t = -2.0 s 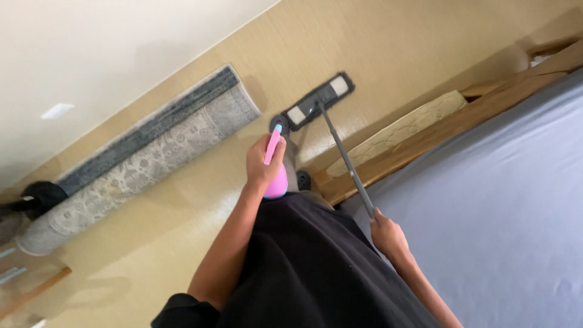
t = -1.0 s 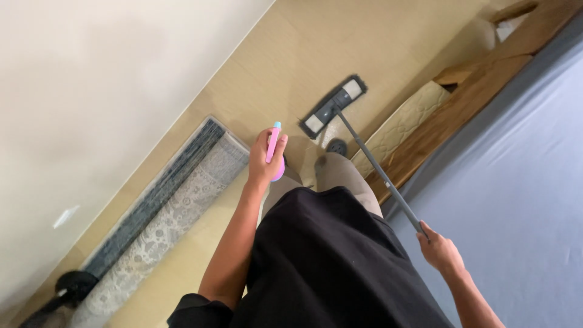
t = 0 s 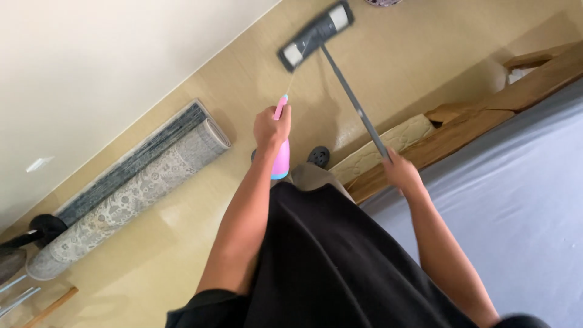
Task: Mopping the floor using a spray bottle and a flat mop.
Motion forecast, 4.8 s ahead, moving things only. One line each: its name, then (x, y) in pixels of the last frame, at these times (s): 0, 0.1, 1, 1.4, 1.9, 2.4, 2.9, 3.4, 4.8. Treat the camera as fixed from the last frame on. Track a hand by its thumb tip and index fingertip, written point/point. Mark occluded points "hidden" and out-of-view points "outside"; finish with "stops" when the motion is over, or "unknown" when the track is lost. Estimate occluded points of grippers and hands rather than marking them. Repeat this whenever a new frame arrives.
pink spray bottle: (281, 149) (288, 138) (269, 151) (288, 137) (279, 153) (257, 160) (221, 119) (153, 132) (129, 160)
gray flat mop: (318, 37) (333, 66) (317, 8) (337, 93) (330, 39) (322, 11) (313, 20) (313, 6) (250, 60)
left hand: (286, 103)/(285, 116) (290, 92)/(288, 105) (271, 110)/(269, 117) (294, 93)/(289, 104) (287, 113)/(284, 121) (262, 131)/(260, 130) (233, 98)/(231, 93) (168, 119)/(166, 113) (138, 162)/(139, 149)
right hand: (384, 159)/(389, 146) (405, 207)/(410, 193) (389, 122)/(391, 120) (400, 237)/(404, 231) (363, 163)/(368, 166) (364, 123)/(366, 132) (277, 111)/(270, 118) (292, 78)/(289, 87) (233, 180)/(239, 181)

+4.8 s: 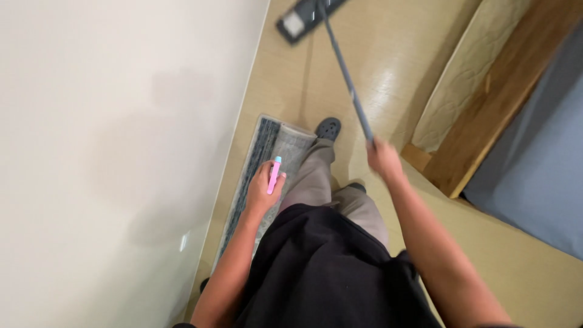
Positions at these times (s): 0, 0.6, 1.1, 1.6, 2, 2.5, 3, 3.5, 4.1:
pink spray bottle: (273, 179) (295, 213) (317, 194) (278, 150) (312, 83) (372, 35) (397, 12) (356, 73) (294, 181)
gray flat mop: (317, 11) (364, 72) (418, 84) outside outside outside outside outside outside
left hand: (282, 176)/(275, 164) (305, 203)/(300, 190) (329, 193)/(323, 178) (287, 148)/(281, 133) (323, 82)/(318, 64) (384, 34)/(377, 17) (410, 2)/outside (365, 56)/(354, 43) (298, 169)/(284, 164)
right hand: (368, 146)/(371, 145) (416, 208)/(423, 196) (405, 228)/(408, 221) (406, 65)/(406, 80) (398, 138)/(410, 125) (493, 35)/(497, 24) (505, 93)/(510, 85) (507, 55)/(509, 43) (409, 59)/(410, 50)

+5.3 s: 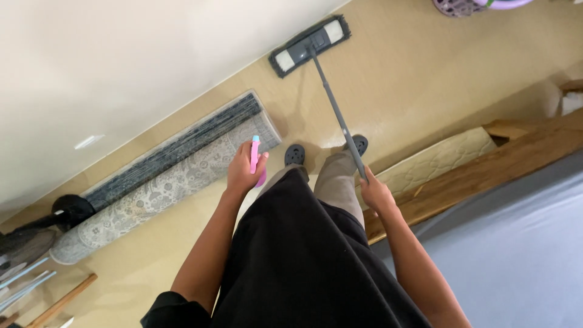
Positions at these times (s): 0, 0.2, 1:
pink spray bottle: (256, 163) (261, 164) (297, 155)
gray flat mop: (311, 47) (315, 89) (327, 61)
left hand: (265, 156)/(256, 145) (271, 156)/(262, 144) (308, 149)/(300, 137)
right hand: (361, 182)/(366, 166) (379, 234)/(385, 215) (398, 190)/(399, 176)

